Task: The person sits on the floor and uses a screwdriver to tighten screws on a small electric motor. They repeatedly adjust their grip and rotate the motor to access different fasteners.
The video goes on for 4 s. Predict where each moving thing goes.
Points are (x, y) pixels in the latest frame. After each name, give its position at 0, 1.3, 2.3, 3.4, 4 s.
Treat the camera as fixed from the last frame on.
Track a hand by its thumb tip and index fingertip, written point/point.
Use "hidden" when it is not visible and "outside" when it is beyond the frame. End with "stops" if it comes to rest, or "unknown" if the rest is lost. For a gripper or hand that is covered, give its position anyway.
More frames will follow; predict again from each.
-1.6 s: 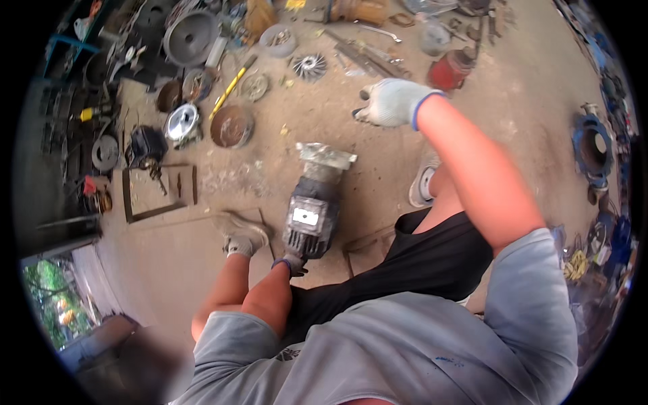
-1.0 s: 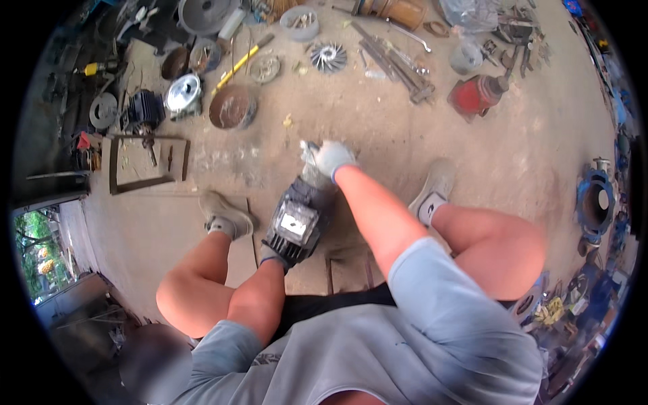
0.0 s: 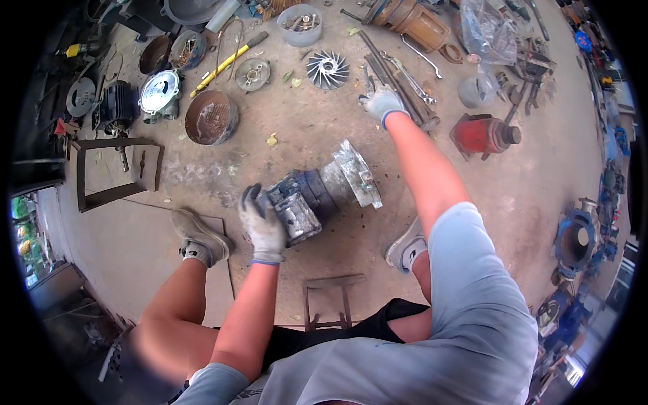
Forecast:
grey electric motor with pump housing: (312, 196) (305, 208) (296, 208) (306, 206) (305, 206)
small steel wrench: (368, 80) hidden (309, 189) (328, 220) (324, 218)
left hand: (265, 198)/(255, 190) (293, 188)/(279, 188) stops
right hand: (361, 97)/(376, 80) (324, 182)/(326, 177) (307, 171)/(312, 168) (343, 227)/(349, 220) (337, 224)/(338, 222)

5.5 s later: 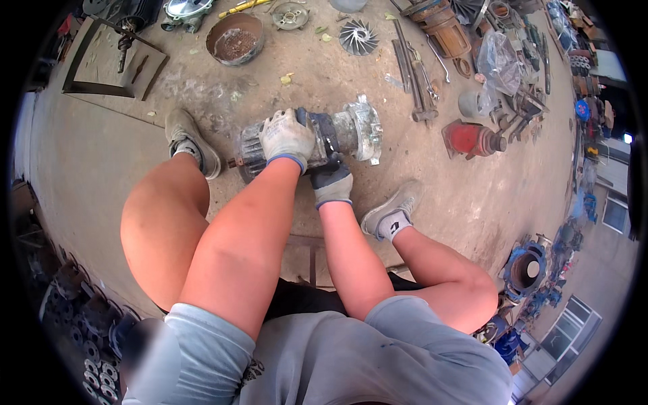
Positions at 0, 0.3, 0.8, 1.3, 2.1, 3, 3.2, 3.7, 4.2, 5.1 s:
small steel wrench: (331, 152) (348, 141) (322, 105) (324, 108) (337, 167) (328, 127) (332, 157) (336, 113) (318, 101) (338, 143)
right hand: (344, 156)/(336, 149) (367, 141)/(358, 136) (318, 104)/(325, 107) (323, 105)/(324, 108) (338, 173)/(337, 158) (324, 130)/(327, 122) (339, 174)/(336, 159) (333, 115)/(340, 115) (314, 101)/(326, 107) (336, 140)/(346, 140)

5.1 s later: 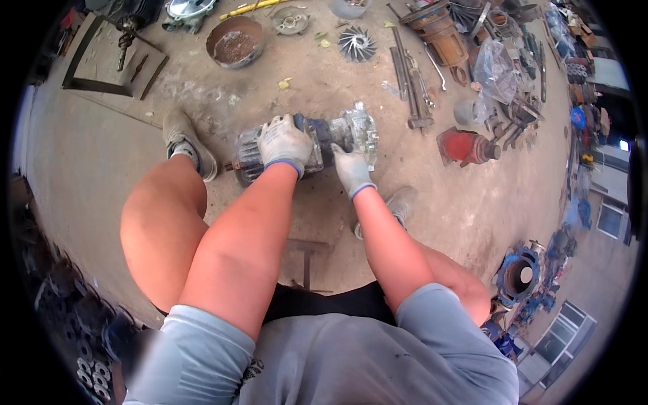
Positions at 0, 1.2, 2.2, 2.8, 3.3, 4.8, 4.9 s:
small steel wrench: (335, 150) (331, 144) (334, 154) (350, 149) (321, 152) (320, 141) (318, 140)
right hand: (333, 146)/(342, 147) (326, 141)/(340, 148) (330, 149)/(334, 132) (347, 155)/(345, 143) (328, 152)/(324, 147) (325, 148)/(322, 144) (325, 146)/(321, 143)

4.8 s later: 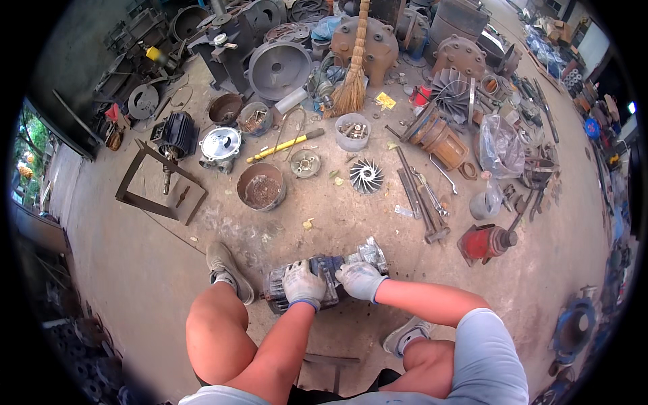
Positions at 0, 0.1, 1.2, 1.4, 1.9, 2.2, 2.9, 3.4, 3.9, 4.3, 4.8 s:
small steel wrench: (341, 273) (339, 273) (343, 281) (343, 280) (341, 277) (341, 279) (344, 281) (345, 287) (345, 281) (346, 251) (369, 238)
right hand: (345, 280)/(343, 276) (345, 278)/(343, 275) (348, 278)/(346, 277) (346, 278)/(345, 277) (346, 277)/(345, 275) (347, 279)/(345, 278) (347, 288)/(348, 279) (347, 290)/(346, 281) (348, 281)/(345, 278) (346, 255)/(349, 250) (359, 250)/(368, 232)

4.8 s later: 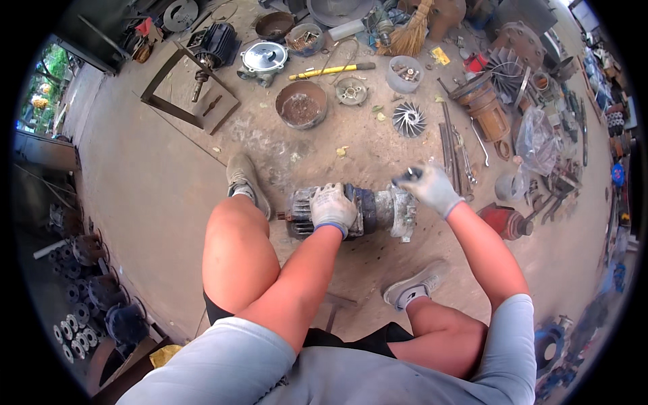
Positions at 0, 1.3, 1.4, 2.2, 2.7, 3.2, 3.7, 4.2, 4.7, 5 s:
grey electric motor with pump housing: (351, 212) (358, 207) (354, 206) (348, 185) (356, 184) (355, 183) (353, 182) (355, 184) stops
small steel wrench: (407, 176) (412, 220) (410, 216) (367, 228) (370, 218) (368, 215) (377, 225) (375, 230) (368, 217) (374, 211)
left hand: (351, 192)/(339, 191) (355, 225)/(361, 198) (353, 220)/(358, 193) (353, 157)/(354, 142) (362, 151)/(358, 137) stops
right hand: (396, 185)/(407, 170) (407, 217)/(408, 219) (407, 214)/(408, 217) (352, 233)/(358, 227) (374, 219)/(371, 215) (372, 211)/(373, 217) (374, 229)/(370, 223) (379, 231)/(375, 224) (371, 216)/(365, 210) (368, 221)/(365, 223)

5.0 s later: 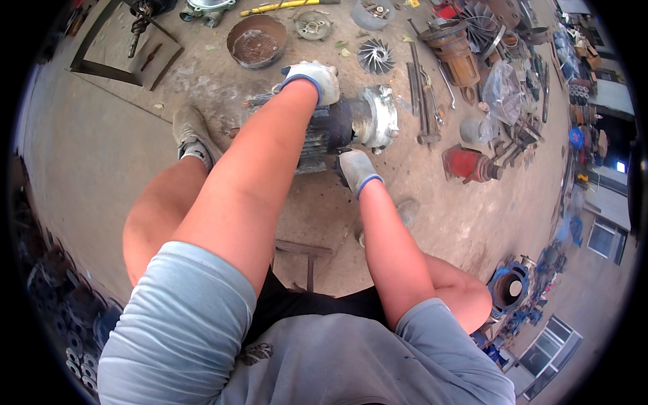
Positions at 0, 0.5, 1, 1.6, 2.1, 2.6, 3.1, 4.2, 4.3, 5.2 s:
small steel wrench: (341, 153) (338, 155) (340, 157) (338, 159) (346, 154) (341, 155) (342, 153) (333, 151) (331, 152) (330, 160)
right hand: (335, 164)/(332, 166) (334, 159)/(329, 161) (340, 160)/(335, 151) (341, 160)/(335, 151) (348, 160)/(347, 164) (342, 167)/(343, 168) (339, 165)/(340, 167) (329, 158)/(329, 157) stops

